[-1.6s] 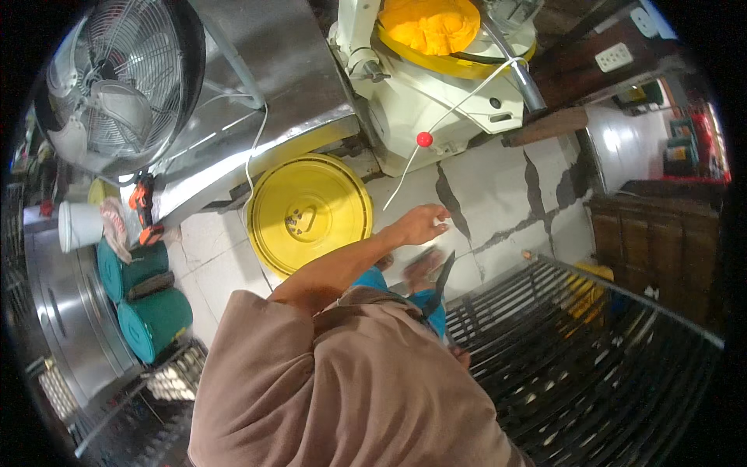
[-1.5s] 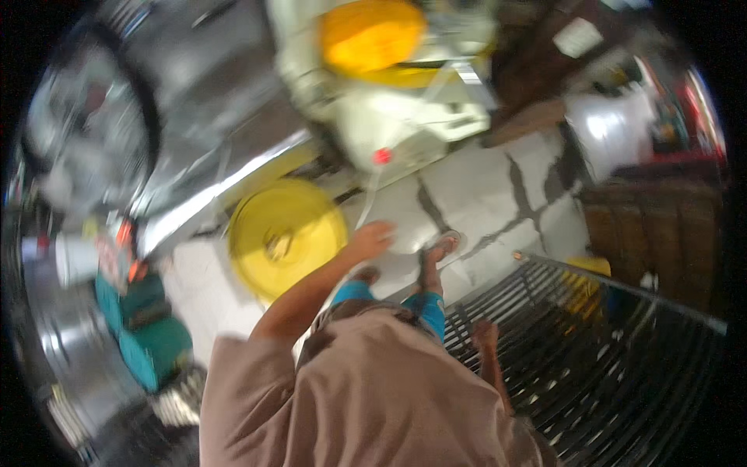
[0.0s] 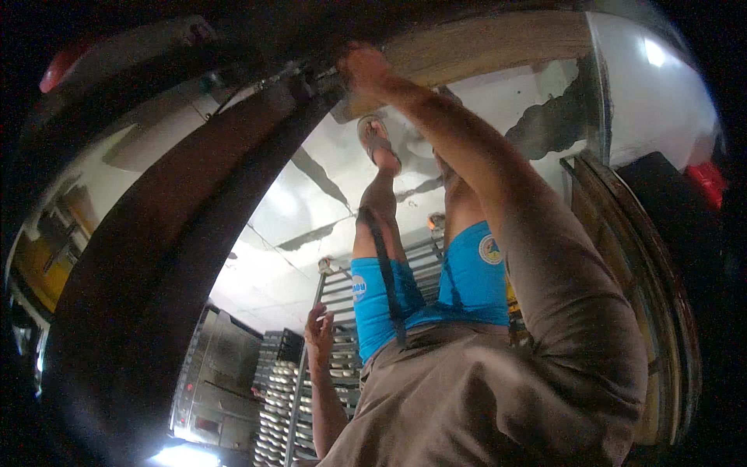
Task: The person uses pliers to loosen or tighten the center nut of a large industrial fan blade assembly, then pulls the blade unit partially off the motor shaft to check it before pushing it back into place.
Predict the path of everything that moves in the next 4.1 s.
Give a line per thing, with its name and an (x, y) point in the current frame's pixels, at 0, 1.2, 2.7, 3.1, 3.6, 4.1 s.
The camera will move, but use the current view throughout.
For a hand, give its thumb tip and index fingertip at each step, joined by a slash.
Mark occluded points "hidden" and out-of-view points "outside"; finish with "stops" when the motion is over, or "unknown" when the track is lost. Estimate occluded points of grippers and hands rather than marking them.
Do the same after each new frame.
metal locking pliers: (327, 77) (250, 442) (192, 404) (189, 399) (163, 388) (134, 371)
left hand: (329, 313)/(320, 305) (208, 446)/(220, 451) (199, 421)/(196, 417) (192, 409)/(190, 408) (166, 396)/(163, 394) (126, 374)/(128, 375)
right hand: (348, 76)/(347, 65) (292, 436)/(285, 418) (183, 389)/(182, 383) (179, 387)/(183, 387) (162, 382)/(162, 378) (134, 365)/(146, 369)

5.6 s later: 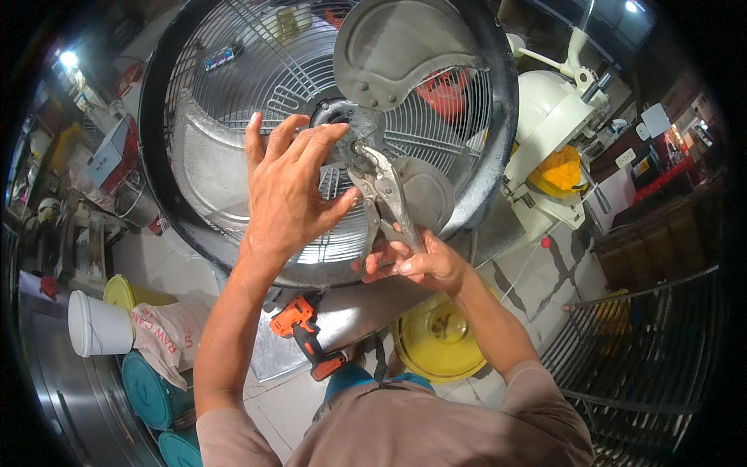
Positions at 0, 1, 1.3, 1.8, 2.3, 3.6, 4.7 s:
metal locking pliers: (383, 196) (376, 183) (380, 183) (384, 176) (397, 171) (516, 217) hidden
three-blade metal fan propeller: (356, 134) (353, 135) (352, 137) (354, 138) (353, 139) (343, 148) (348, 144)
left hand: (341, 190)/(345, 127) (320, 174)/(341, 123) (320, 171)/(342, 122) (315, 173)/(343, 124) (318, 172)/(342, 123) (343, 154)/(346, 137) (341, 178)/(334, 116)
right hand: (404, 269)/(370, 227) (410, 255)/(382, 223) (408, 249)/(374, 217) (417, 245)/(370, 225) (446, 225)/(401, 216) (519, 249)/(527, 235) (369, 170)/(372, 142)

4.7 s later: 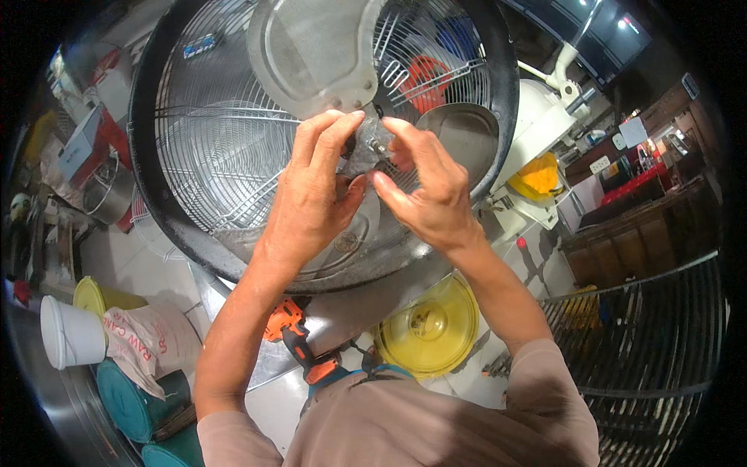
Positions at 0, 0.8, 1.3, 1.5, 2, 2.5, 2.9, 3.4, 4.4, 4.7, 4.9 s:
left hand: (357, 178)/(365, 112) (376, 182)/(371, 143) (372, 174)/(381, 144) (372, 172)/(382, 144) (368, 174)/(378, 150) (370, 172)/(381, 145) (371, 174)/(380, 155) (369, 174)/(379, 153) (369, 176)/(380, 151) (370, 174)/(381, 145) (367, 172)/(376, 142)
right hand: (387, 171)/(395, 143) (381, 152)/(403, 146) (380, 147)/(403, 144) (379, 148)/(400, 141) (379, 155)/(401, 150) (376, 149)/(401, 148) stops

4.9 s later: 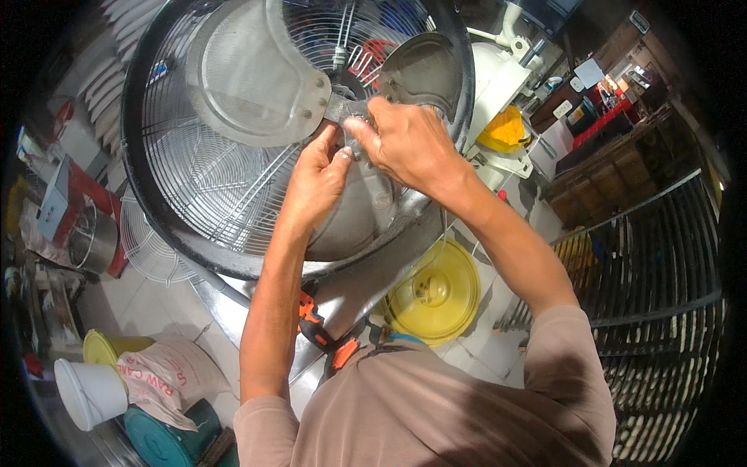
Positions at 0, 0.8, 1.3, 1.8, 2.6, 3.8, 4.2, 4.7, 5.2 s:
left hand: (349, 149)/(351, 123) (352, 149)/(353, 123) (354, 152)/(356, 128) (352, 154)/(356, 132) (349, 151)/(351, 129) (353, 148)/(359, 138) (351, 143)/(350, 150) (375, 121)/(370, 126) (368, 116)/(362, 121)
right hand: (359, 123)/(378, 118) (359, 127)/(379, 118) (357, 130)/(378, 119) (358, 125)/(380, 116) (351, 126)/(374, 121) (359, 122)/(384, 131) (355, 125)/(374, 120) (429, 153)/(433, 188) (457, 213)/(457, 236)

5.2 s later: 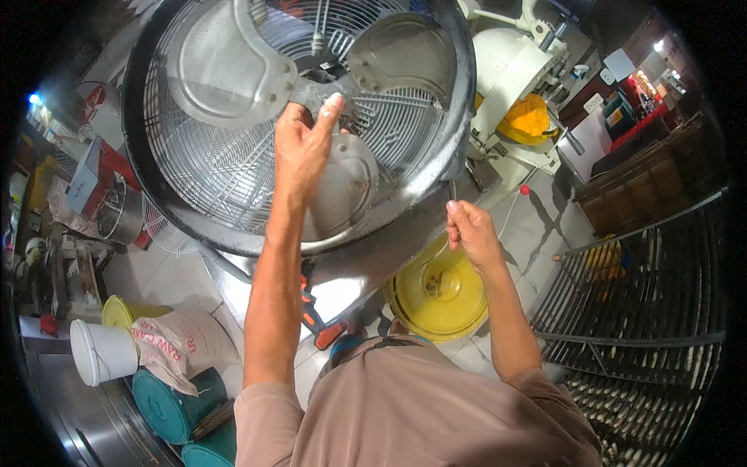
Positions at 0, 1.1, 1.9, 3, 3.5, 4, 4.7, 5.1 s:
metal locking pliers: (473, 175) (473, 175) (465, 166) (456, 199) (455, 162) (375, 107) (365, 97) (363, 100)
three-blade metal fan propeller: (324, 96) (220, 102) (318, 103) stops
left hand: (338, 99)/(338, 105) (213, 109)/(215, 97) (332, 125)/(319, 107) (379, 205)/(336, 161) (407, 221)/(407, 189) (322, 107)/(320, 105) stops
right hand: (451, 201)/(451, 226) (453, 279)/(455, 278) (470, 185)/(468, 156) (470, 231)/(446, 210) (440, 184)/(410, 162) (394, 126)/(399, 110) (368, 115)/(379, 95) (362, 115)/(383, 104)

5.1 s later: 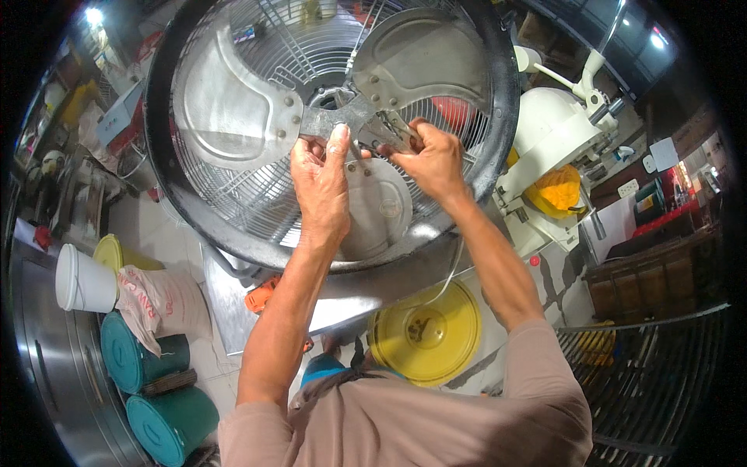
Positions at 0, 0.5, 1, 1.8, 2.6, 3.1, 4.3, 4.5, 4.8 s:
metal locking pliers: (392, 130) (394, 137) (381, 158) (370, 162) (367, 167) (368, 165) (444, 221) (404, 204) (414, 206)
three-blade metal fan propeller: (342, 120) (346, 127) (343, 126) (338, 126) (334, 128) (335, 130) stops
left hand: (342, 128)/(338, 128) (344, 132)/(339, 133) (332, 135)/(331, 133) (321, 140)/(321, 129) (312, 141)/(317, 132) (317, 145)/(321, 127) (314, 144)/(352, 134) (311, 135)/(360, 134) (307, 132)/(359, 138)
right hand: (386, 146)/(412, 139) (380, 150)/(405, 140) (372, 185)/(381, 167) (363, 166)/(359, 151) (359, 167)/(353, 154) (356, 169)/(351, 157) (421, 226)/(434, 202) (398, 223)/(415, 191) (404, 209)/(416, 185)

